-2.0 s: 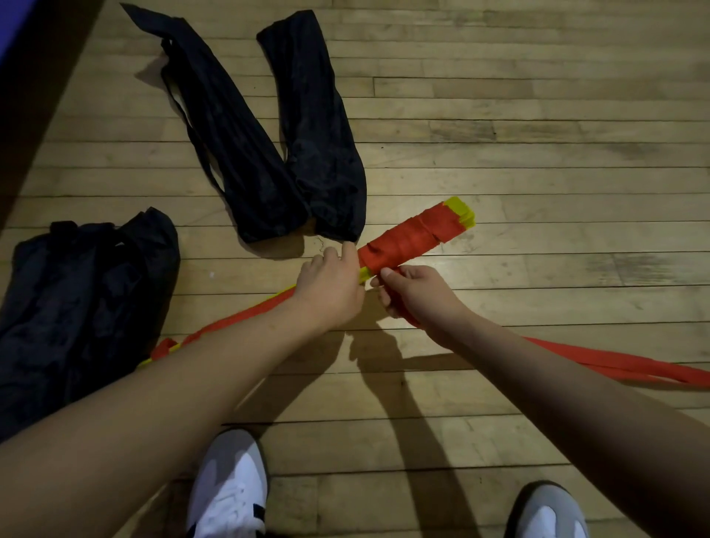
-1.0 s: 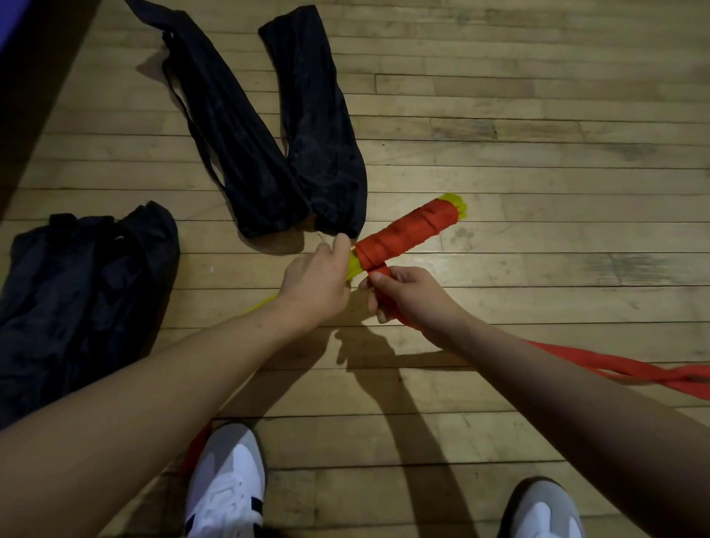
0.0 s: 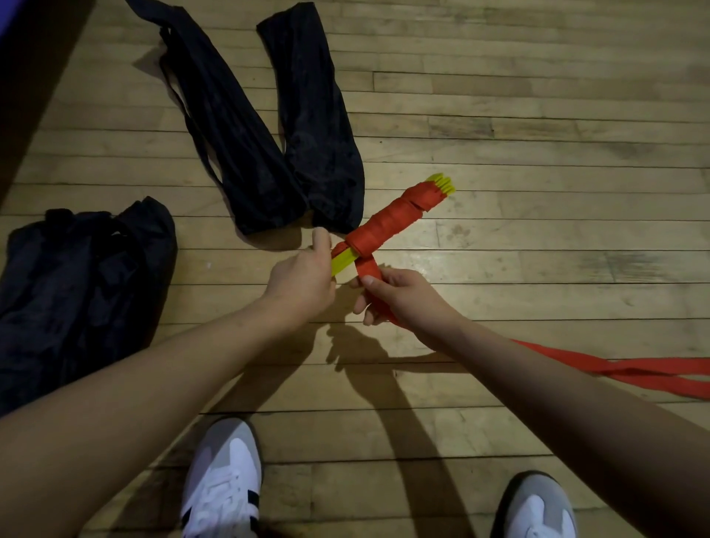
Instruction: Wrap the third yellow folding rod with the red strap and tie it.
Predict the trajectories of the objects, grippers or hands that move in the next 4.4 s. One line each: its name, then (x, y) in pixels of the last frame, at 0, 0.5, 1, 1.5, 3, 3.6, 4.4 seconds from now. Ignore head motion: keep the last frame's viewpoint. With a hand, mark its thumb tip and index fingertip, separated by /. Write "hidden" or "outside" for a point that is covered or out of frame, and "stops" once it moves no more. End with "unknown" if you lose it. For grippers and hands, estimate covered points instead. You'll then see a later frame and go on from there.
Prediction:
yellow folding rod: (327, 271) (337, 275) (330, 269) (348, 275) (349, 274) (335, 271) (330, 271)
red strap: (375, 283) (389, 302) (373, 284) (399, 301) (394, 308) (371, 292) (365, 291)
left hand: (337, 272)/(329, 239) (358, 290)/(343, 266) (342, 277)/(334, 251) (363, 287)/(353, 243) (362, 282)/(343, 254) (340, 280)/(329, 253) (332, 277)/(329, 253)
right hand: (363, 277)/(351, 287) (377, 281)/(368, 295) (368, 285)/(359, 300) (385, 273)/(377, 292) (383, 279)/(375, 298) (363, 291)/(356, 307) (356, 295)/(350, 302)

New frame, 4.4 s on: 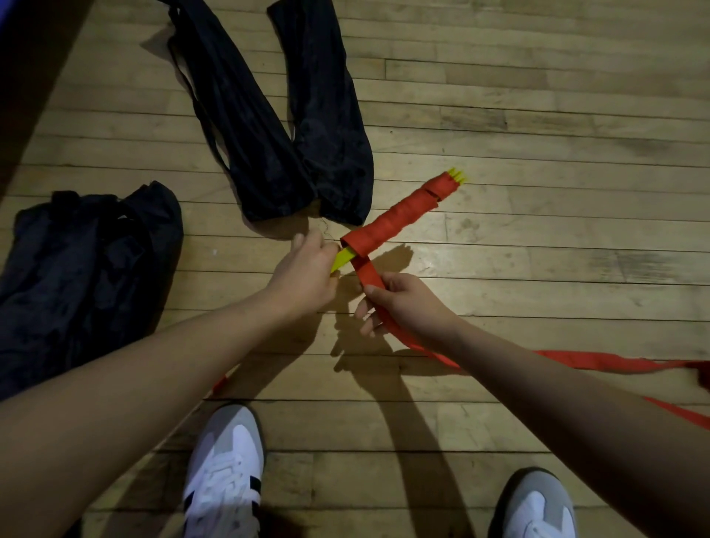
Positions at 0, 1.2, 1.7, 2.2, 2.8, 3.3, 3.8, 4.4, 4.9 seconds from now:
yellow folding rod: (337, 262) (341, 256) (337, 260) (343, 285) (327, 259) (343, 276) (339, 278) (357, 259) (351, 248)
red strap: (373, 283) (372, 282) (365, 281) (380, 313) (366, 291) (379, 310) (374, 317) (382, 301) (376, 275)
left hand: (338, 267)/(337, 243) (351, 267)/(338, 237) (339, 268)/(328, 238) (348, 307)/(334, 271) (331, 274)/(317, 250) (345, 293)/(331, 260) (340, 287)/(335, 259) (350, 282)/(341, 254) (344, 282)/(331, 231)
right hand: (363, 287)/(357, 293) (364, 279)/(357, 294) (353, 283)/(348, 294) (364, 302)/(359, 308) (356, 293)/(351, 297) (366, 297)/(361, 306) (356, 299)/(350, 313) (365, 270)/(354, 283) (366, 277)/(359, 285)

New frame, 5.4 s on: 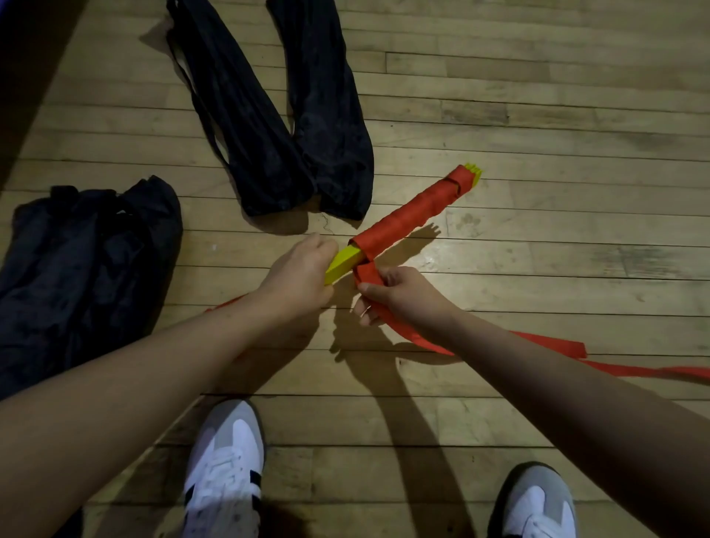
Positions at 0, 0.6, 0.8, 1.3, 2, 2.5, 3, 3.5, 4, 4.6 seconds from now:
yellow folding rod: (351, 255) (351, 271) (358, 271) (351, 256) (336, 273) (326, 279) (328, 263) (355, 277) (359, 252) (367, 268)
red strap: (373, 284) (385, 307) (389, 307) (375, 298) (379, 305) (382, 310) (360, 295) (385, 310) (376, 282) (392, 309)
left hand: (331, 283)/(334, 259) (341, 289)/(335, 254) (344, 290)/(346, 260) (319, 276)/(325, 241) (321, 281)/(330, 252) (328, 293)/(322, 243) (311, 284)/(311, 255) (341, 297)/(338, 264) (326, 279)/(335, 243) (340, 291)/(339, 254)
right hand: (360, 285)/(357, 290) (364, 287)/(359, 298) (369, 285)/(361, 295) (357, 279)/(353, 293) (359, 288)/(353, 295) (360, 290)/(355, 294) (350, 296)/(347, 304) (370, 298)/(366, 307) (364, 275)/(361, 287) (371, 292)/(368, 295)

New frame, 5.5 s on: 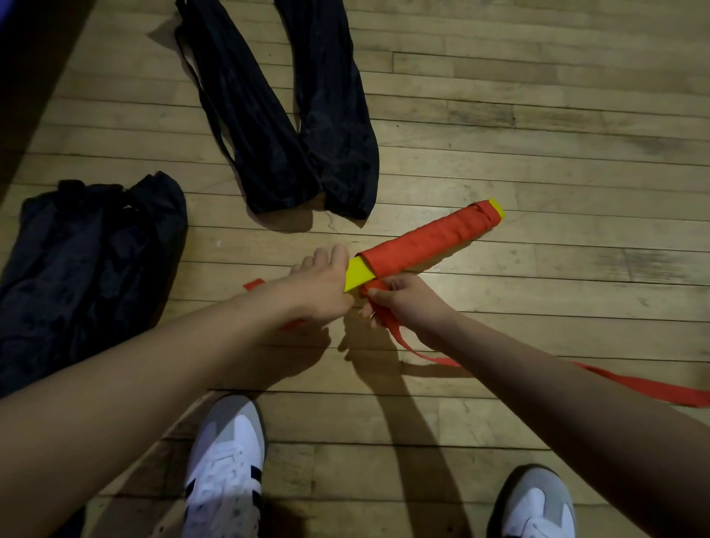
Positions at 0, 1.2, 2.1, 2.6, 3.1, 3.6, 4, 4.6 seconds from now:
yellow folding rod: (368, 266) (371, 269) (376, 267) (385, 266) (369, 240) (372, 246) (382, 251) (386, 253)
red strap: (383, 306) (387, 306) (385, 307) (394, 308) (378, 285) (382, 294) (386, 300) (388, 299)
left hand: (347, 295)/(344, 263) (337, 292)/(340, 261) (338, 286)/(338, 263) (351, 303)/(346, 263) (330, 289)/(325, 241) (319, 285)/(323, 251) (341, 294)/(326, 253) (350, 295)/(333, 263)
right hand: (368, 291)/(363, 301) (373, 289)/(364, 293) (367, 289)/(364, 298) (379, 290)/(377, 299) (366, 271)/(358, 273) (368, 279)/(363, 285) (365, 280)/(364, 289) (373, 281)/(367, 286)

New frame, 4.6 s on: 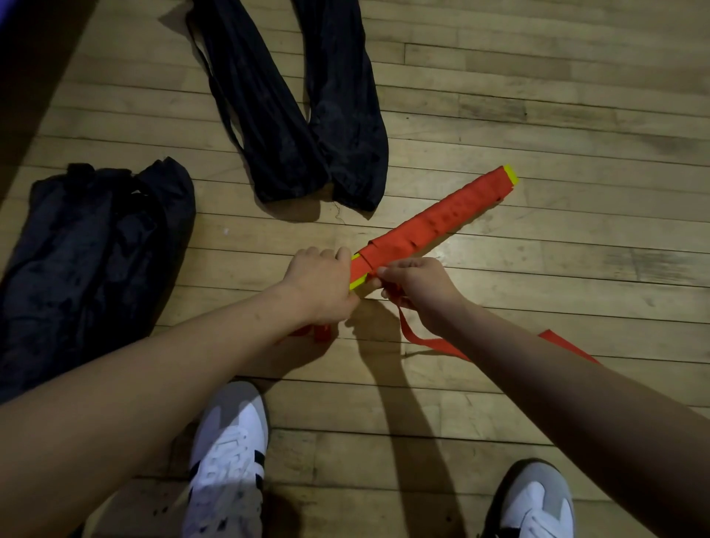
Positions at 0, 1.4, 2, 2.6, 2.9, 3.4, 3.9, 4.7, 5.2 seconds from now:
yellow folding rod: (394, 245) (405, 253) (418, 262) (386, 211) (391, 231) (391, 224) (400, 229) (407, 232) (412, 230)
red strap: (395, 291) (393, 303) (393, 311) (373, 285) (388, 293) (388, 292) (386, 289) stops
left hand: (356, 286)/(340, 253) (347, 301)/(342, 268) (351, 306)/(348, 272) (316, 266)/(317, 230) (342, 288)/(328, 250) (349, 274)/(323, 243) (331, 278)/(327, 243) (360, 301)/(338, 259) (341, 284)/(336, 253)
right hand: (380, 272)/(374, 277) (372, 286)/(369, 294) (377, 297)/(375, 307) (359, 276)/(357, 280) (365, 277)/(364, 282) (366, 275)/(364, 281) (366, 272)/(362, 280) (366, 282)/(363, 294) (368, 281)/(362, 288)

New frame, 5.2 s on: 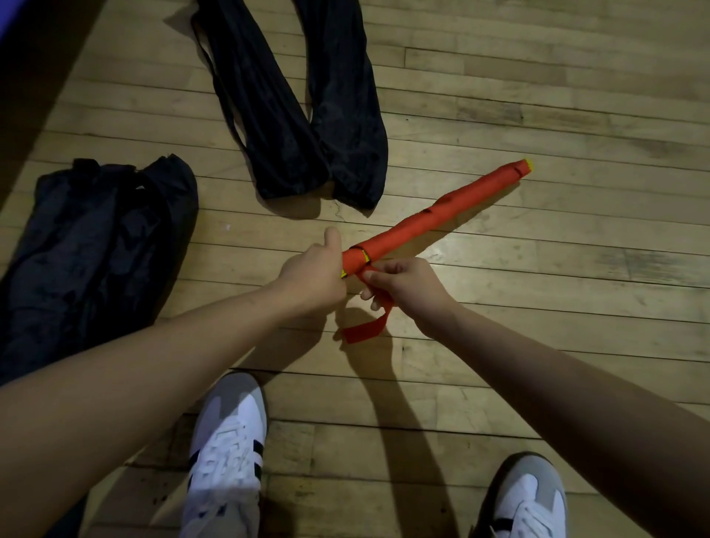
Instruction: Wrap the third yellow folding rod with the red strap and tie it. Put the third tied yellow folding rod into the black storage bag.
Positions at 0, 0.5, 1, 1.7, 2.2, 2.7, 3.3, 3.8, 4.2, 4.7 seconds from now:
yellow folding rod: (410, 227) (416, 229) (408, 214) (420, 207) (423, 207) (420, 210) (425, 238) (443, 255) (444, 241) (432, 250)
red strap: (379, 284) (384, 285) (376, 264) (379, 261) (382, 246) (419, 210) (436, 233) (463, 255) (464, 242) (453, 251)
left hand: (340, 279)/(335, 249) (351, 287)/(348, 247) (367, 285)/(345, 253) (360, 278)/(334, 230) (334, 270)/(330, 227) (352, 274)/(339, 243) (333, 298)/(328, 265) (338, 274)/(337, 240) (335, 263)/(336, 224) (226, 230)/(226, 225)
right hand: (367, 276)/(361, 283) (373, 278)/(369, 285) (368, 262)/(363, 273) (368, 267)/(364, 274) (369, 251)/(368, 263) (358, 260)/(354, 238) (348, 281)/(338, 257) (347, 272)/(354, 247) (346, 254)/(356, 234) (265, 221)/(262, 215)

